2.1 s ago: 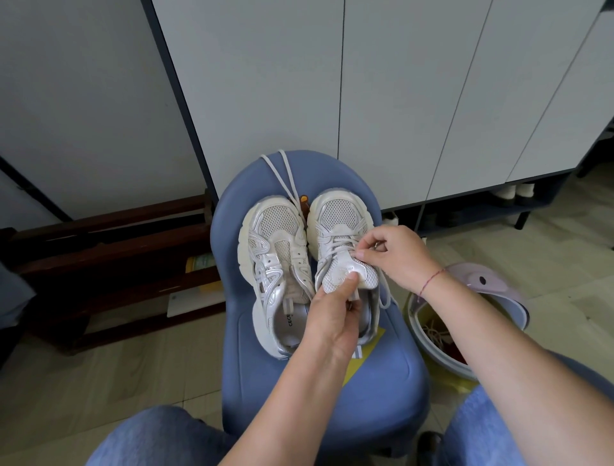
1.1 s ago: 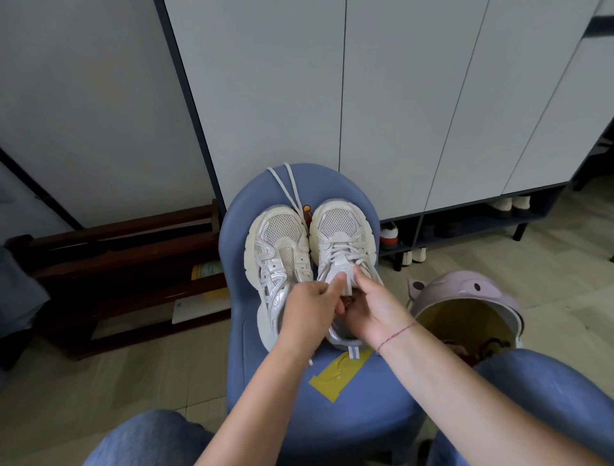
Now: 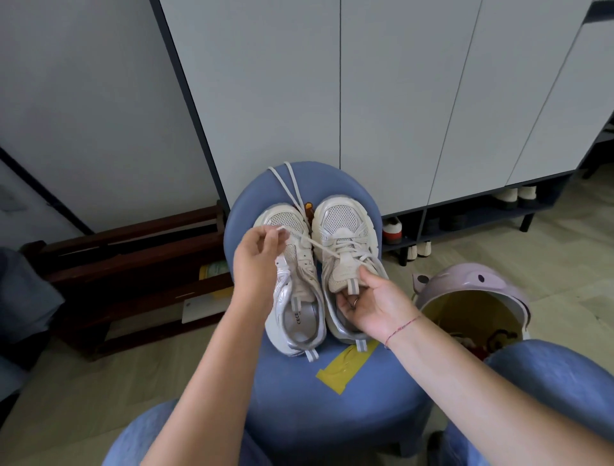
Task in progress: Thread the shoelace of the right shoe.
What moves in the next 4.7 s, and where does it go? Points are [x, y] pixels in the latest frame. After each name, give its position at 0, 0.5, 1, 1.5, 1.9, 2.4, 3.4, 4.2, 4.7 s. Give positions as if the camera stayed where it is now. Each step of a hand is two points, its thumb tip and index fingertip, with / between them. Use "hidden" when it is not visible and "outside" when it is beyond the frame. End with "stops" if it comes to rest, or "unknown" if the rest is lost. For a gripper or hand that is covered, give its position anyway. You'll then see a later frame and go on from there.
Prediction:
white shoelace: [324, 247] [311, 261] [339, 255] [334, 254] [328, 255] [331, 255] [338, 245] [346, 241] [325, 243]
left hand: [271, 230]/[282, 235] [231, 233]/[234, 234] [327, 254]/[326, 254] [328, 258]/[328, 245] [293, 247]/[296, 253] [311, 257]/[310, 264] [307, 261]/[310, 273] [310, 264]/[322, 274] [303, 241]/[308, 248]
right hand: [353, 264]/[343, 265] [353, 264]/[344, 266] [353, 264]/[341, 263] [353, 263]/[343, 263] [353, 264]/[343, 264] [348, 277]/[340, 283] [367, 230]/[360, 234] [387, 214]/[377, 222] [338, 262]/[337, 281]

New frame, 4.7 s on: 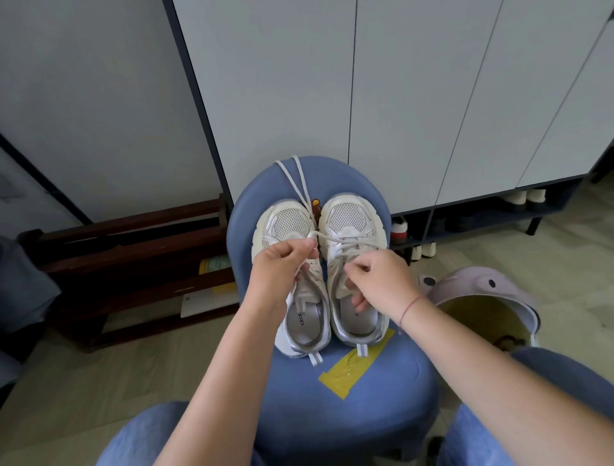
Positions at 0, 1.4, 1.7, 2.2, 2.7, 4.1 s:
white shoelace: [334, 243] [344, 250] [344, 249] [342, 253] [350, 274] [337, 278]
left hand: [311, 240]/[316, 248] [321, 264]/[325, 263] [333, 263]/[324, 238] [338, 269]/[316, 249] [331, 265]/[324, 278] [327, 262]/[326, 274]
right hand: [347, 263]/[345, 282] [336, 270]/[338, 268] [344, 272]/[335, 268] [352, 272]/[348, 278] [368, 317]/[364, 324] [337, 296]/[340, 302]

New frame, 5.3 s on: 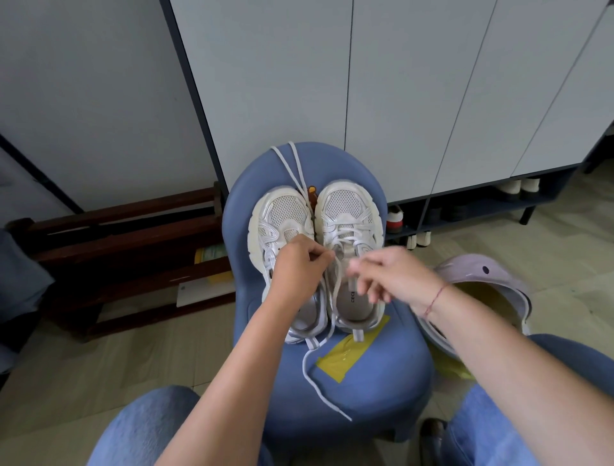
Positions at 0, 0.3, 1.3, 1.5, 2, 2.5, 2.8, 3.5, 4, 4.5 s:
white shoelace: [337, 277] [342, 265] [362, 246] [361, 246] [363, 249] [361, 250] [358, 249] [356, 248] [371, 246] [361, 245]
left hand: [330, 249]/[328, 259] [337, 245]/[334, 247] [354, 249]/[369, 266] [361, 254]/[376, 274] [358, 249]/[370, 275] [354, 251]/[368, 275] [358, 251]/[369, 275] [364, 251]/[377, 272] [358, 253]/[370, 261] [355, 270]/[369, 253]
right hand: [351, 262]/[348, 274] [358, 249]/[367, 239] [391, 224]/[387, 230] [358, 244]/[352, 257] [362, 243]/[354, 251] [371, 240]/[365, 243] [357, 246]/[351, 260] [370, 242]/[360, 235] [383, 239]/[381, 239] [370, 245]/[367, 247]

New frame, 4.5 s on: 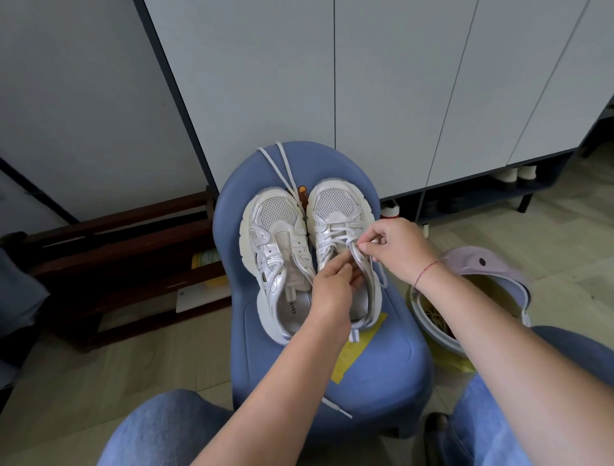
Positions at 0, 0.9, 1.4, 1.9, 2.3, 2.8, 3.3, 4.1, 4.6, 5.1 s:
white shoelace: [353, 244] [350, 244] [348, 245] [362, 280] [356, 273] [366, 281] [360, 279] [362, 283] [361, 278] [338, 277]
left hand: [348, 270]/[362, 251] [359, 260]/[364, 259] [352, 254]/[357, 256] [370, 346]/[365, 355] [363, 286]/[357, 297] [380, 323]/[381, 336] [363, 276]/[368, 289] [370, 283]/[368, 307] [368, 278]/[371, 290] [338, 270]/[349, 289]
right hand: [362, 243]/[359, 245] [360, 267]/[357, 248] [362, 264]/[358, 245] [364, 263]/[361, 249] [361, 264]/[360, 248] [361, 263]/[361, 247] [359, 262]/[360, 246] [357, 263]/[362, 250] [358, 261]/[362, 249] [360, 259]/[353, 237]

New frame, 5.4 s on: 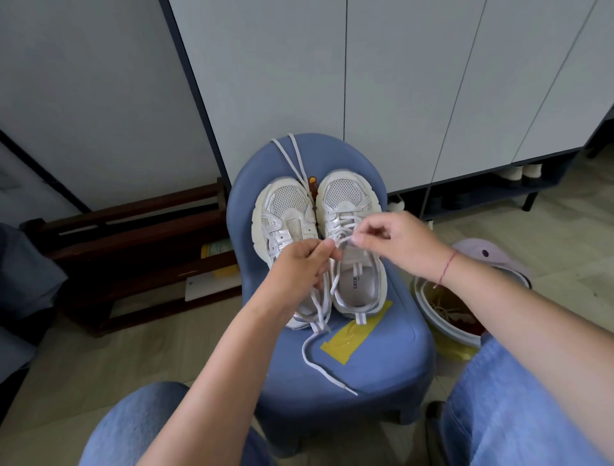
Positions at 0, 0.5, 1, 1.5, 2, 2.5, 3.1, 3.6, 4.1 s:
white shoelace: [341, 246] [338, 246] [338, 232] [331, 233] [333, 239] [337, 249] [335, 248] [342, 276] [336, 265]
left hand: [329, 239]/[339, 260] [335, 238]/[347, 262] [317, 230]/[325, 235] [326, 239]/[325, 231] [329, 241]/[324, 233] [336, 247]/[328, 250] [339, 246]/[329, 250] [332, 242]/[333, 245] [332, 243]/[335, 246]
right hand: [350, 237]/[350, 241] [337, 252]/[330, 247] [369, 209]/[365, 212] [330, 242]/[329, 254] [344, 249]/[332, 249] [346, 260]/[333, 255] [340, 254]/[338, 258] [365, 336]/[369, 344] [347, 263]/[341, 270]

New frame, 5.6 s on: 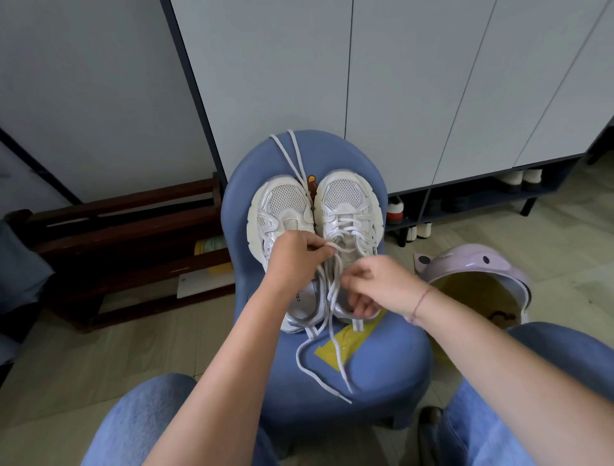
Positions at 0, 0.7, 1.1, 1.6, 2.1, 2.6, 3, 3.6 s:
white shoelace: [336, 274] [332, 270] [331, 271] [348, 260] [375, 239] [377, 240] [367, 244] [366, 243]
left hand: [332, 246]/[330, 247] [333, 244]/[329, 243] [333, 244]/[331, 246] [334, 244]/[330, 243] [367, 254]/[381, 269] [357, 253]/[375, 269] [356, 254]/[374, 266] [356, 262]/[374, 255]
right hand: [343, 280]/[342, 288] [324, 284]/[332, 293] [333, 277]/[324, 282] [354, 247]/[358, 256] [410, 207]/[403, 209] [416, 206]/[405, 210] [368, 239]/[363, 247] [373, 236]/[373, 245]

